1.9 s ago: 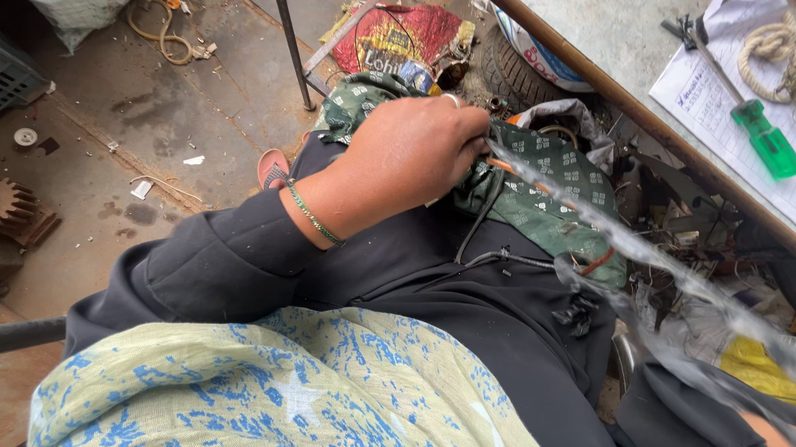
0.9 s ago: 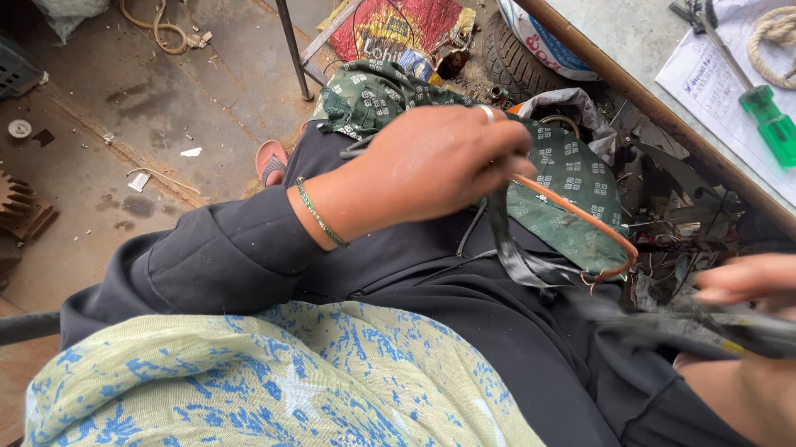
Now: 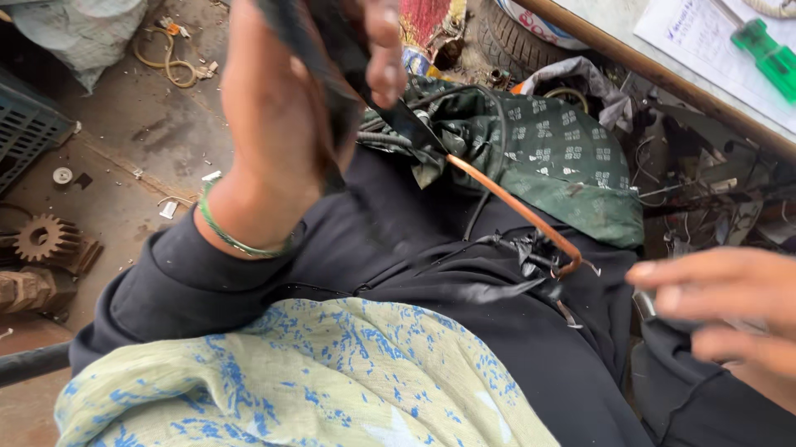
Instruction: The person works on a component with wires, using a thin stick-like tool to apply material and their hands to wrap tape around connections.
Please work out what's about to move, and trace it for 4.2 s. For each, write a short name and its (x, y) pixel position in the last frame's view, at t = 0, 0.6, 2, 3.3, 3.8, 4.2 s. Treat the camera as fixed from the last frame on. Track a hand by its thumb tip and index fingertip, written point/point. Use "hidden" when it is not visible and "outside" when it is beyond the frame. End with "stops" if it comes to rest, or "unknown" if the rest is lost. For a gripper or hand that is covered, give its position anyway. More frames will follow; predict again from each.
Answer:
black cable with bent orange end: (445, 156) (527, 126) (527, 126) (527, 126) (550, 159) (575, 173)
black insulating tape: (342, 99) (547, 234) (447, 170) hidden hidden (542, 221)
left hand: outside/(360, 18) (523, 276)/(521, 224) (400, 45)/(433, 137) (567, 155)/(627, 97) (569, 194)/(633, 130) (520, 123)/(635, 30)
right hand: (677, 333)/(637, 286) (665, 189)/(669, 180) (699, 245)/(703, 215) (538, 263)/(503, 182) (533, 240)/(503, 161) (487, 322)/(504, 236)

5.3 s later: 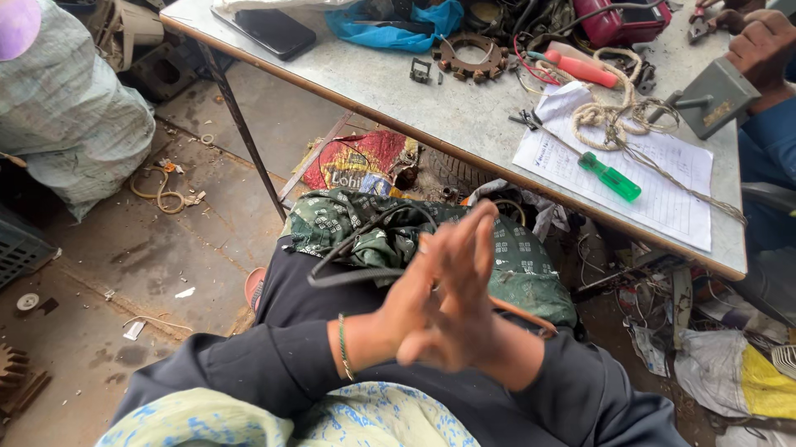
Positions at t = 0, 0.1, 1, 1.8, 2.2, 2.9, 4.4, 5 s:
black cable with bent orange end: (417, 273) (385, 281) (378, 227) (431, 271) (434, 262) (436, 259) (425, 260) (414, 268)
black insulating tape: hidden hidden hidden (445, 239) (439, 235) (432, 244) (426, 248) (419, 262)
left hand: (418, 235)/(469, 193) (410, 228)/(470, 193) (469, 251)/(478, 205) (456, 259)/(459, 226) (427, 244)/(440, 215) (421, 254)/(436, 222) (415, 256)/(416, 254) (417, 267)/(411, 270)
right hand: (419, 345)/(424, 269) (429, 312)/(438, 237) (476, 246)/(460, 233) (455, 251)/(439, 211) (445, 256)/(446, 201) (450, 259)/(430, 226) (425, 273)/(431, 221) (424, 298)/(412, 266)

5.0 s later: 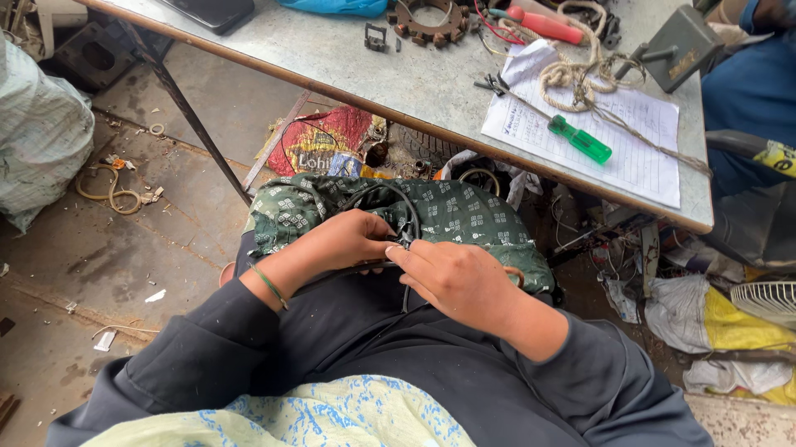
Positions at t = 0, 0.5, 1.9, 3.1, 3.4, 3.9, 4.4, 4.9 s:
black cable with bent orange end: (396, 252) (405, 253) (410, 237) (424, 241) (409, 232) (405, 249) (415, 235) (402, 240)
black insulating tape: (400, 246) (410, 247) (403, 250) (409, 236) (394, 232) (408, 246) (434, 240) (434, 265)
left hand: (399, 250)/(394, 253) (397, 240)/(405, 238) (391, 240)/(398, 220) (411, 252)/(416, 224) (398, 237)/(394, 211) (426, 274)/(411, 212) (397, 273)/(424, 223) (402, 274)/(413, 248)
right hand: (407, 284)/(392, 252) (417, 264)/(414, 246) (407, 255)/(395, 255) (435, 251)/(403, 251) (424, 302)/(415, 256) (433, 263)/(420, 228) (433, 248)/(446, 229) (429, 274)/(432, 256)

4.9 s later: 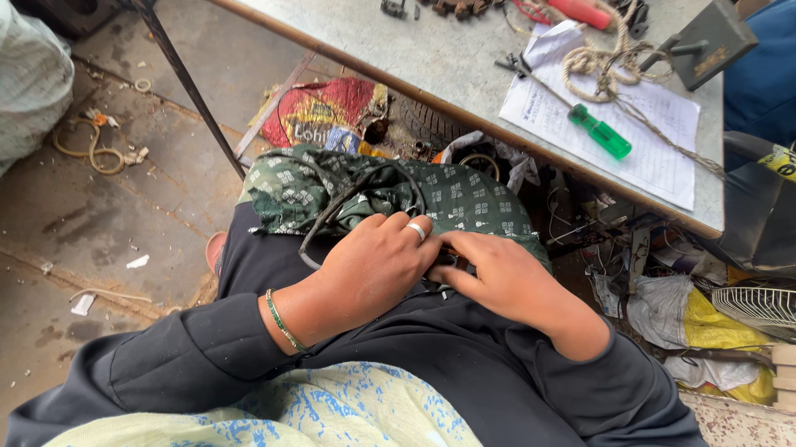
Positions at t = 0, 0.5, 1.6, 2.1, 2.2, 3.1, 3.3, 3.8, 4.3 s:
black cable with bent orange end: (417, 230) (382, 220) (368, 244) (386, 244) (390, 247) (409, 241) (397, 241) (397, 252) (403, 249)
black insulating tape: (448, 258) (407, 260) (463, 232) (435, 303) (463, 275) (429, 275) (415, 260) (473, 249) (457, 259)
left hand: (414, 265)/(427, 239) (397, 245)/(413, 213) (405, 280)/(415, 253) (407, 281)/(424, 270) (417, 288)/(422, 278) (406, 260)/(429, 245) (401, 257)/(421, 252) (430, 290)/(426, 273) (413, 279)/(443, 235)
right hand: (442, 267)/(445, 248) (421, 290)/(427, 238) (455, 236)/(458, 201) (451, 304)/(440, 282) (460, 283)/(472, 254) (431, 306)/(433, 228) (431, 290)/(401, 254) (473, 256)/(480, 231) (455, 269)/(456, 252)

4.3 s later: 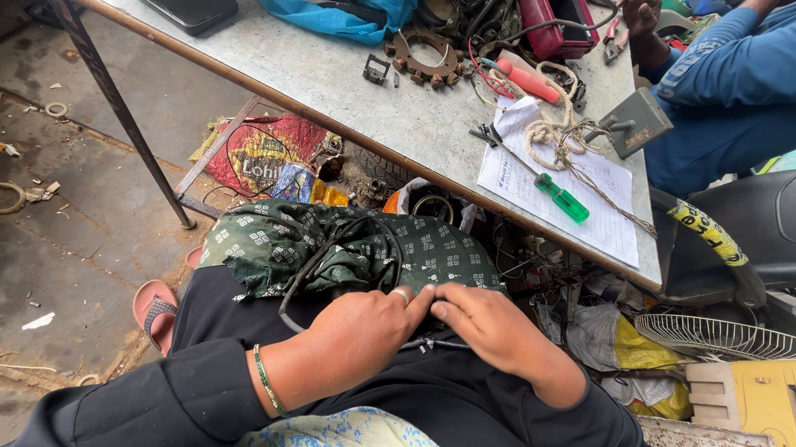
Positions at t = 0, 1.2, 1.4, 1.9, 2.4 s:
black cable with bent orange end: (386, 298) (414, 296) (420, 292) (426, 293) (430, 293)
black insulating tape: (435, 304) (433, 337) (413, 326) (422, 320) (426, 318)
left hand: (397, 327)/(424, 283) (403, 302)/(420, 291) (399, 297)/(423, 282) (406, 300)/(429, 282) (412, 299)/(426, 270)
right hand: (435, 314)/(433, 296) (449, 342)/(433, 321) (437, 345)/(417, 328) (448, 353)/(425, 332) (441, 355)/(420, 331)

